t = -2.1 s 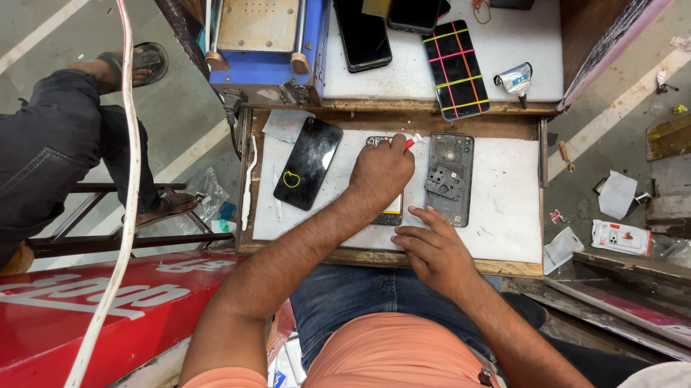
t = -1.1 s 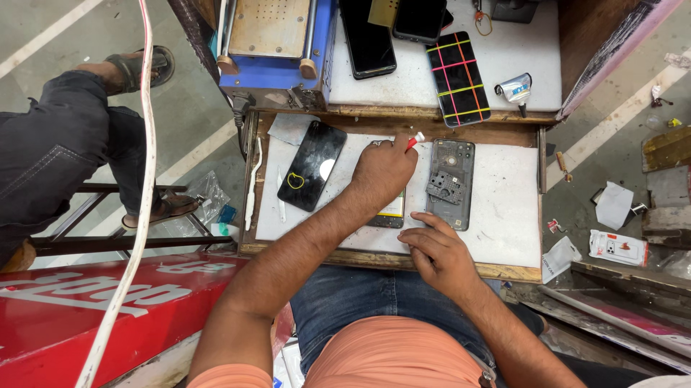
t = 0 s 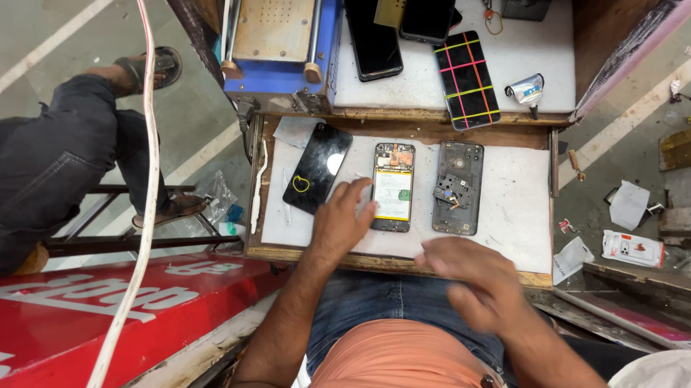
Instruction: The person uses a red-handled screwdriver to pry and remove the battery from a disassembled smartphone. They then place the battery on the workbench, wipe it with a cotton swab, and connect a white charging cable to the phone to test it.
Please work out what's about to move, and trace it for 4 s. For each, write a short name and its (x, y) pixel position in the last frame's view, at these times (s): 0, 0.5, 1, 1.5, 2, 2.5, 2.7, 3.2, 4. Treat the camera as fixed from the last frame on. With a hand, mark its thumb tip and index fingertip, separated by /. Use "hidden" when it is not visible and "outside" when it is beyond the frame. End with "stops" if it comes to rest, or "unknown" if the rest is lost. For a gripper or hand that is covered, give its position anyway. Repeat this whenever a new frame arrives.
red-handled screwdriver: (402, 181) (360, 200) (360, 194) (362, 186) (338, 179) (349, 180) (349, 180) (349, 180) hidden
left hand: (374, 206)/(369, 180) (374, 207)/(363, 175) (373, 193)/(367, 173) (362, 188)/(367, 173) (352, 179)/(339, 156) (417, 218)/(404, 184) (415, 215)/(407, 178) (392, 212)/(384, 189) (399, 188)/(400, 175)
right hand: (452, 285)/(435, 268) outside (384, 275)/(377, 259) (391, 267)/(388, 237) (388, 268)/(385, 248) (426, 258)/(423, 251) (437, 242)/(448, 217) (407, 199)/(407, 167) (402, 209)/(399, 169)

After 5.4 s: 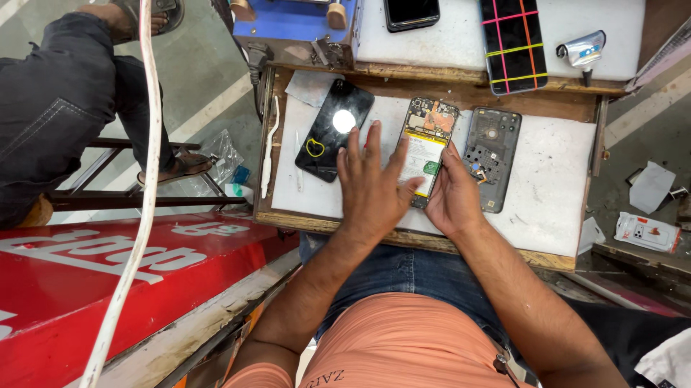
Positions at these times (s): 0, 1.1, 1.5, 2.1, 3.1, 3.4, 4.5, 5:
opened smartphone with exposed circuit board: (423, 153) (433, 153) (431, 153) (430, 156) (435, 180) (434, 168) (419, 182) (418, 182)
white phone battery with yellow edges: (421, 163) (426, 164) (422, 165) (422, 166) (430, 193) (425, 177) (414, 179) (413, 178)
left hand: (419, 178)/(400, 137) (434, 201)/(423, 170) (431, 198)/(424, 181) (432, 198)/(419, 185) (416, 177)/(410, 188) (442, 215)/(427, 201) (420, 202)/(412, 215) (416, 201)/(406, 215)
right hand: (447, 148)/(431, 128) (466, 152)/(425, 129) (460, 157)/(422, 134) (462, 162)/(419, 137) (485, 153)/(420, 137) (460, 164)/(410, 140) (423, 169)/(400, 144) (425, 171)/(398, 145)

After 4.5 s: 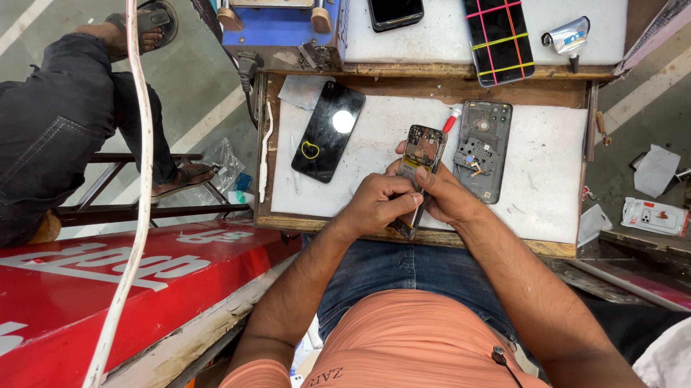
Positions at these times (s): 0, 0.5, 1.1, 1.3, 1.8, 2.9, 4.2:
opened smartphone with exposed circuit board: (416, 178) (414, 178) (402, 166) (405, 168) (406, 169) (406, 197) (482, 226)
white phone battery with yellow edges: (410, 176) (409, 174) (399, 166) (404, 170) (405, 170) hidden (339, 224)
left hand: (419, 198)/(411, 211) (414, 198)/(405, 212) (415, 181)/(418, 192) (414, 180)/(417, 195) (411, 182)/(413, 197) (414, 225)/(412, 225) (345, 231)/(360, 212)
right hand: (418, 165)/(396, 142) (421, 167)/(393, 142) (416, 193)/(380, 186) (420, 178)/(395, 199) (415, 184)/(389, 190) (424, 209)/(390, 175) (529, 210)/(439, 187)

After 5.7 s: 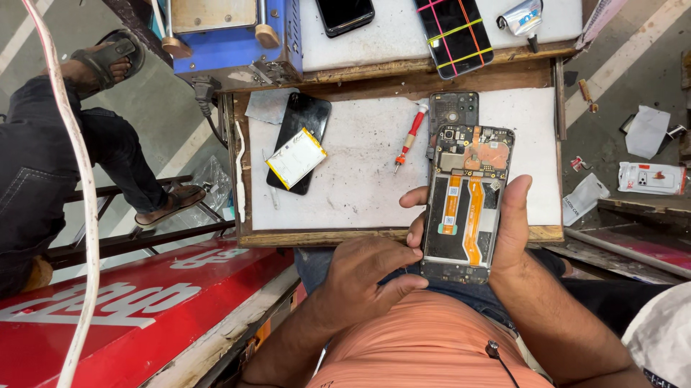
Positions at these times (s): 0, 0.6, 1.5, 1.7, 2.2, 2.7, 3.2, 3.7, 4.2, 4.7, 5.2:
opened smartphone with exposed circuit board: (466, 204) (467, 214) (464, 212) (460, 208) (436, 208) (437, 211) (437, 208) (465, 207) (443, 209) (425, 206) (430, 208)
white phone battery with yellow edges: (296, 158) (296, 158) (305, 152) (291, 138) (349, 162) (361, 172) (355, 148) stops
left hand: (426, 291)/(415, 256) (429, 300)/(417, 269) (317, 177)/(300, 149) (294, 154)/(287, 139) (333, 181)/(331, 140) (344, 191)/(346, 148) (351, 166)/(335, 134) (439, 294)/(428, 230) (441, 283)/(425, 239) (435, 243)/(426, 216) (442, 243)/(431, 216)
right hand: (536, 180)/(431, 166) (539, 180)/(427, 178) (527, 190)/(427, 175) (517, 185)/(425, 174) (476, 184)/(406, 184) (477, 188)/(407, 187) (482, 183)/(410, 182) (528, 188)/(444, 168) (492, 176)/(413, 179) (449, 174)/(386, 175) (450, 177)/(388, 180)

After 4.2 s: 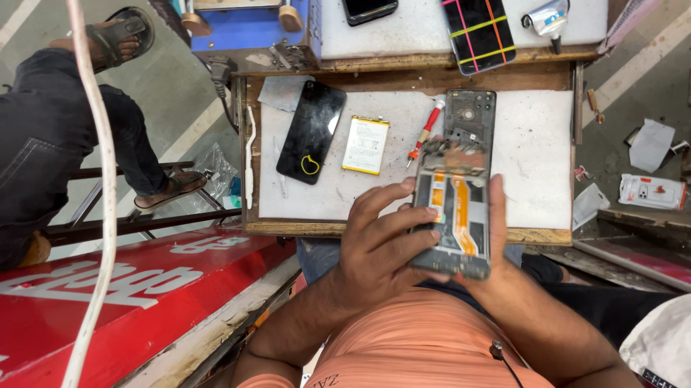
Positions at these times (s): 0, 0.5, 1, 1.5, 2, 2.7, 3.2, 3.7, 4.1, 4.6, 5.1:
opened smartphone with exposed circuit board: (453, 207) (433, 203) (438, 206) (435, 202) (432, 206) (443, 201) (480, 191) (433, 203) (435, 202) (439, 205) (470, 180)
left hand: (448, 281)/(435, 235) (444, 241)/(436, 212) (451, 240)/(441, 213) (446, 246)/(435, 215) (448, 243)/(436, 215) (431, 241)/(425, 217) (376, 264)/(365, 246) (417, 225)/(417, 204) (417, 225)/(424, 214) (429, 229)/(433, 215) (389, 191)/(381, 161)
right hand: (503, 177)/(425, 175) (458, 173)/(394, 170) (459, 176)/(396, 176) (465, 171)/(404, 164) (455, 179)/(402, 186) (478, 163)/(419, 154) (528, 151)/(465, 123) (461, 175)/(402, 173) (458, 171)/(400, 170) (454, 177)/(406, 184) (502, 171)/(487, 142)

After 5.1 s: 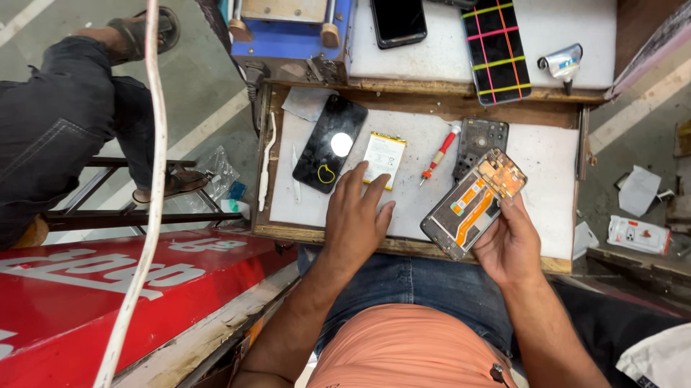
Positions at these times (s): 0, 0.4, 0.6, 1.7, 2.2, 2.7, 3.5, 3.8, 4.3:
opened smartphone with exposed circuit board: (474, 205) (437, 206) (431, 204) (391, 171) (400, 182) (405, 185) stops
white phone battery with yellow edges: (382, 160) (383, 153) (376, 153) (376, 153) (376, 153) (376, 159) (465, 167) (476, 161) (376, 177)
left hand: (395, 208)/(390, 178) (395, 180)/(394, 153) (393, 194)/(391, 169) (381, 179)/(371, 155) (368, 183)/(373, 163) (377, 180)/(358, 134) (456, 159)/(449, 133) (466, 153)/(462, 126) (360, 170)/(359, 141)
right hand: (505, 199)/(492, 171) (463, 208)/(455, 185) (456, 203)/(448, 182) (668, 254)/outside unknown

